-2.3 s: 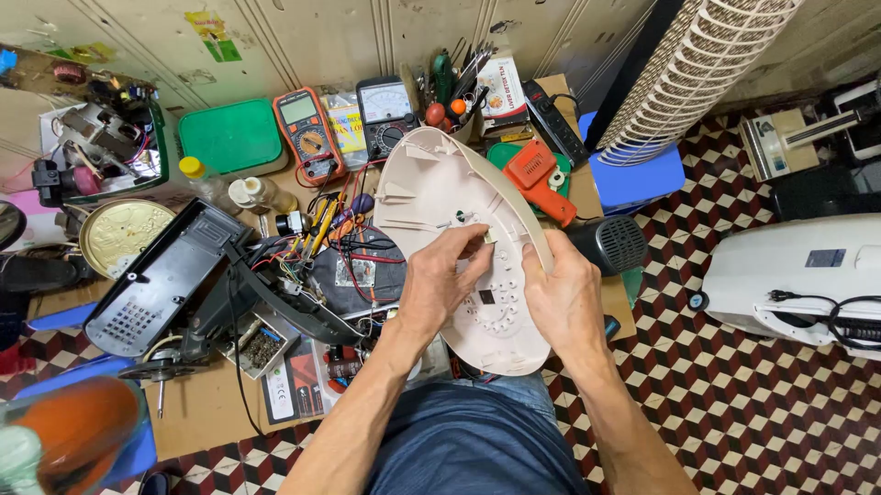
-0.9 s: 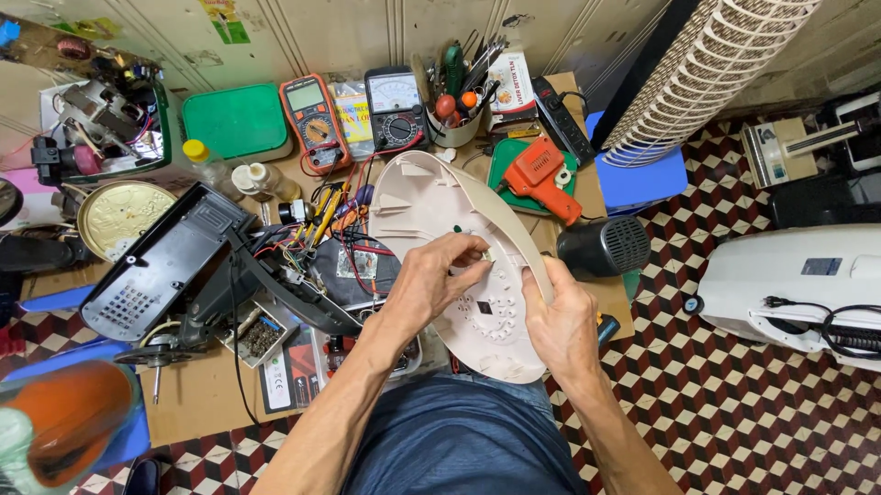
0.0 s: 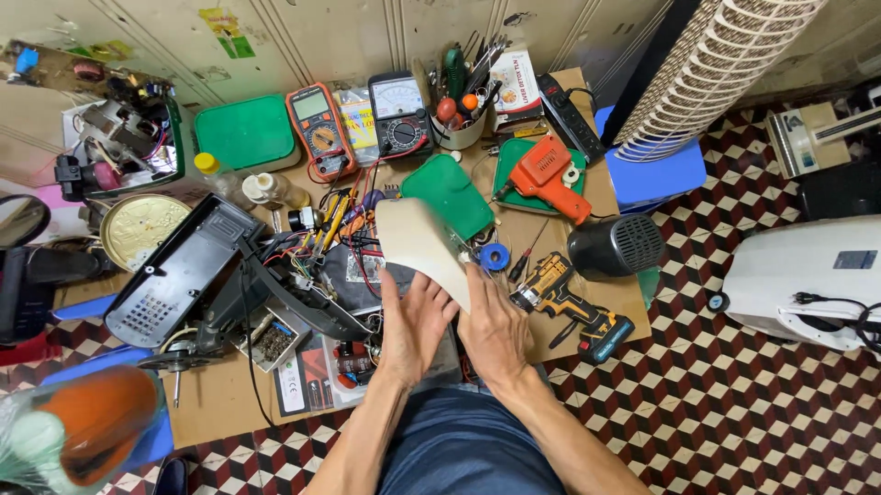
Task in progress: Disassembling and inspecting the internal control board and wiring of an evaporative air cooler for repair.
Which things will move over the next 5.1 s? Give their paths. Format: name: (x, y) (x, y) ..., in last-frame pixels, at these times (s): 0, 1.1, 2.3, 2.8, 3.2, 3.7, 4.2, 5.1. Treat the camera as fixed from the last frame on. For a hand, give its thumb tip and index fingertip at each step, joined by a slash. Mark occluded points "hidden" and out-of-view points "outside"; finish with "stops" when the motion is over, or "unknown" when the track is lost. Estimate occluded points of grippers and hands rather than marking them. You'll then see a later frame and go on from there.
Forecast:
beige oval control panel cover: (424, 252) (410, 294) (463, 292) (470, 296) (482, 301) (483, 304) (484, 306) (493, 312)
small white plastic button: hidden (416, 285) (583, 293) (562, 293) (536, 295) (534, 289) (532, 288) (526, 296)
left hand: (383, 271)/(448, 250) (417, 315)/(415, 299) (401, 345)/(418, 304) (405, 349)/(424, 302) (421, 349)/(438, 306) (424, 353)/(441, 312) (425, 353)/(444, 315) (429, 355)/(448, 312)
right hand: (468, 296)/(474, 261) (418, 290)/(418, 278) (598, 297)/(588, 280) (562, 302)/(560, 281) (535, 312)/(537, 282) (530, 304)/(537, 283) (530, 300)/(542, 280) (524, 311)/(531, 291)

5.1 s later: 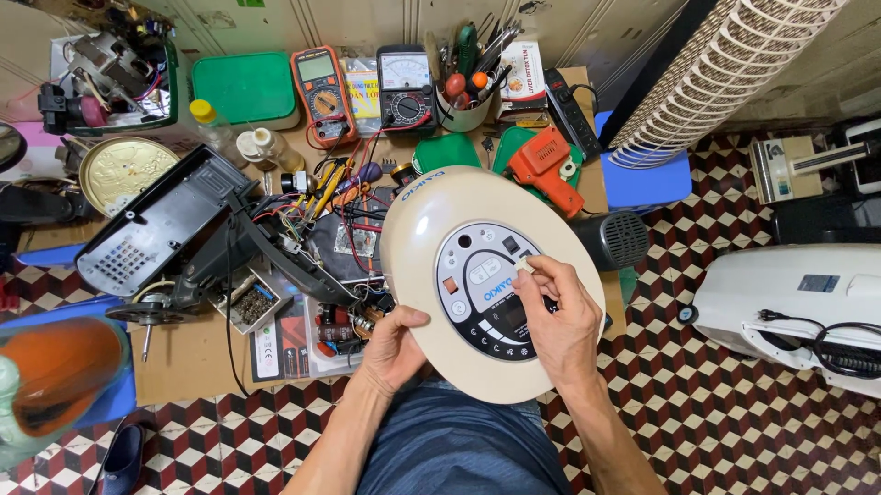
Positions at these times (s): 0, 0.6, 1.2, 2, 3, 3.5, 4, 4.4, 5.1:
beige oval control panel cover: (489, 283) (486, 288) (478, 286) (501, 260) (471, 277) (493, 235) (484, 229) (477, 231) (477, 232)
left hand: (423, 318)/(445, 282) (421, 322)/(441, 288) (417, 317)/(437, 284) (442, 344)/(491, 297) (404, 324)/(446, 314) (382, 263)/(416, 217) (506, 264)/(503, 234) (497, 263)/(498, 241) (508, 246)/(505, 222)
right hand: (521, 278)/(530, 260) (528, 282)/(531, 265) (524, 281)/(527, 272) (580, 247)/(546, 237) (566, 235)/(525, 229) (565, 258)/(536, 239) (541, 271)/(521, 252) (533, 274)/(515, 253) (528, 276)/(515, 254)

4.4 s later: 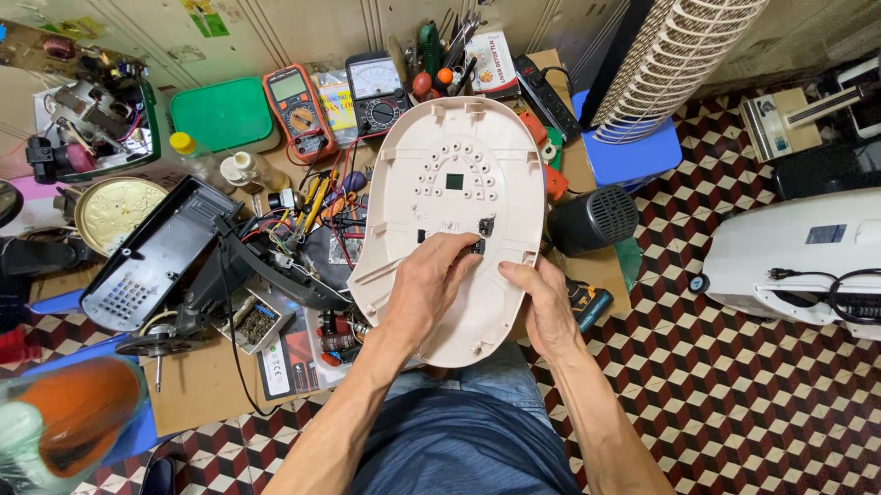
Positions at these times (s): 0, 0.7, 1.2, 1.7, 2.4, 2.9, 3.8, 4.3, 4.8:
beige oval control panel cover: (452, 231) (452, 232) (453, 229) (458, 228) (456, 242) (456, 243) (475, 239) (496, 239) (479, 243)
left hand: (474, 260)/(472, 238) (483, 242)/(478, 218) (486, 257)/(468, 217) (485, 261)/(476, 236) (482, 269)/(474, 248) (487, 267)/(476, 245) (493, 267)/(484, 246) (508, 265)/(505, 246) (486, 258)/(489, 247)
right hand: (512, 266)/(495, 248) (507, 268)/(495, 249) (522, 262)/(502, 244) (522, 272)/(506, 247) (511, 278)/(504, 255) (518, 275)/(507, 252) (510, 279)/(511, 253) (521, 278)/(527, 254) (544, 245)/(516, 240)

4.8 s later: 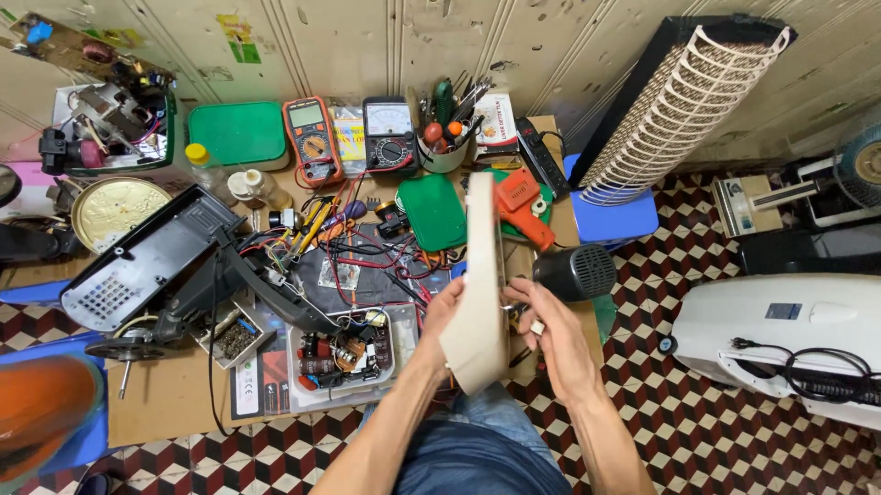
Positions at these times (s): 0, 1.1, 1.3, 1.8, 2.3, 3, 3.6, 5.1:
beige oval control panel cover: (479, 282) (451, 272) (459, 271) (459, 270) (453, 271) (451, 272) (449, 274) (445, 283)
left hand: (484, 296)/(487, 287) (393, 291)/(418, 279) (389, 284)/(420, 271) (391, 281)/(430, 265) (398, 288)/(427, 272) (397, 292)/(425, 279) (398, 292)/(425, 279) (397, 327)/(408, 318)
right hand: (539, 291)/(514, 283) (525, 264)/(506, 255) (528, 260)/(513, 246) (531, 265)/(515, 247) (525, 263)/(509, 245) (522, 264)/(508, 245) (520, 265)/(506, 249) (517, 253)/(503, 258)

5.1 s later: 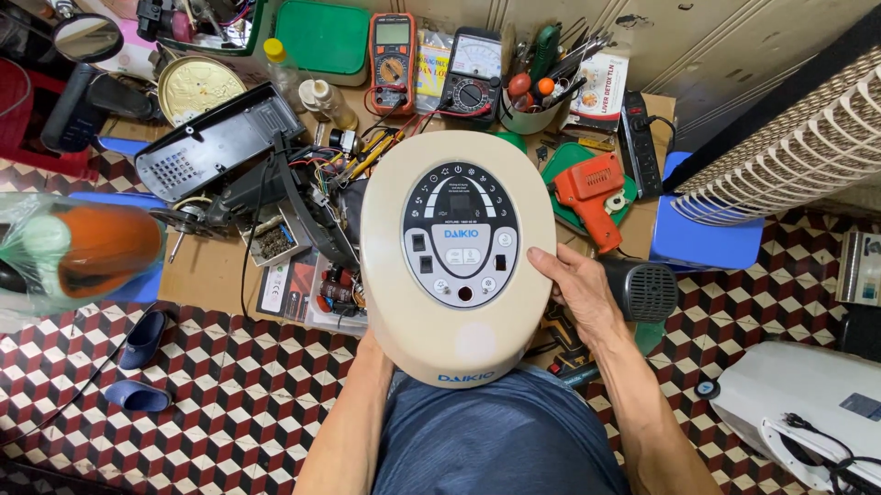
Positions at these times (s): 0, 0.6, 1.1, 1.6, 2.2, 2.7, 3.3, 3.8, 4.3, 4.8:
beige oval control panel cover: (458, 257) (461, 272) (460, 275) (500, 239) (509, 248) (496, 260) (451, 261) (437, 269) (475, 253) (492, 240)
left hand: (402, 283)/(417, 277) (403, 299)/(415, 291) (439, 305)/(447, 293) (521, 256)/(515, 248) (533, 262)/(525, 254) (520, 276)/(513, 256) (461, 269)/(459, 255) (448, 281)/(448, 273) (496, 268)/(483, 258) (521, 252)/(512, 241)
right hand: (536, 253)/(525, 253) (542, 248)/(540, 274) (538, 253)/(530, 279) (571, 256)/(550, 257) (566, 241)/(563, 231) (569, 238)/(563, 224) (495, 269)/(492, 252) (476, 281)/(465, 261) (519, 268)/(500, 258) (556, 256)/(537, 268)

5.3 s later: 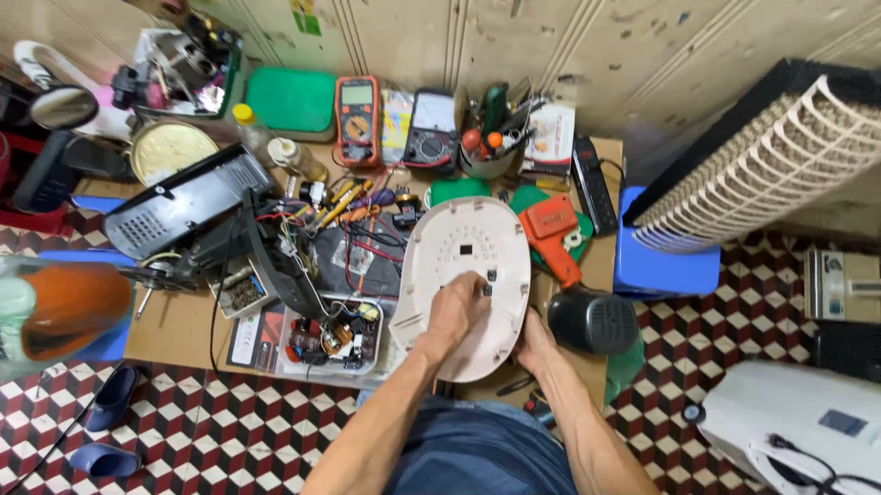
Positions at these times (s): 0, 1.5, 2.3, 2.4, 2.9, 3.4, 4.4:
beige oval control panel cover: (463, 287) (472, 272) stops
red and black multimeter test leads: (369, 247) (369, 247) (378, 183) (380, 181) (378, 181) (319, 201) (387, 359)
left hand: (485, 299)/(480, 284) (386, 223)/(383, 209) (382, 158)/(385, 176) (392, 141)/(397, 155) (365, 151)/(390, 167) (286, 137)/(305, 159) (352, 236)/(347, 215)
right hand: (516, 299)/(500, 301) (429, 294)/(431, 291) (390, 212)/(400, 195) (372, 187)/(388, 167) (362, 165)/(351, 169) (380, 219)/(359, 267) (431, 369)/(414, 386)

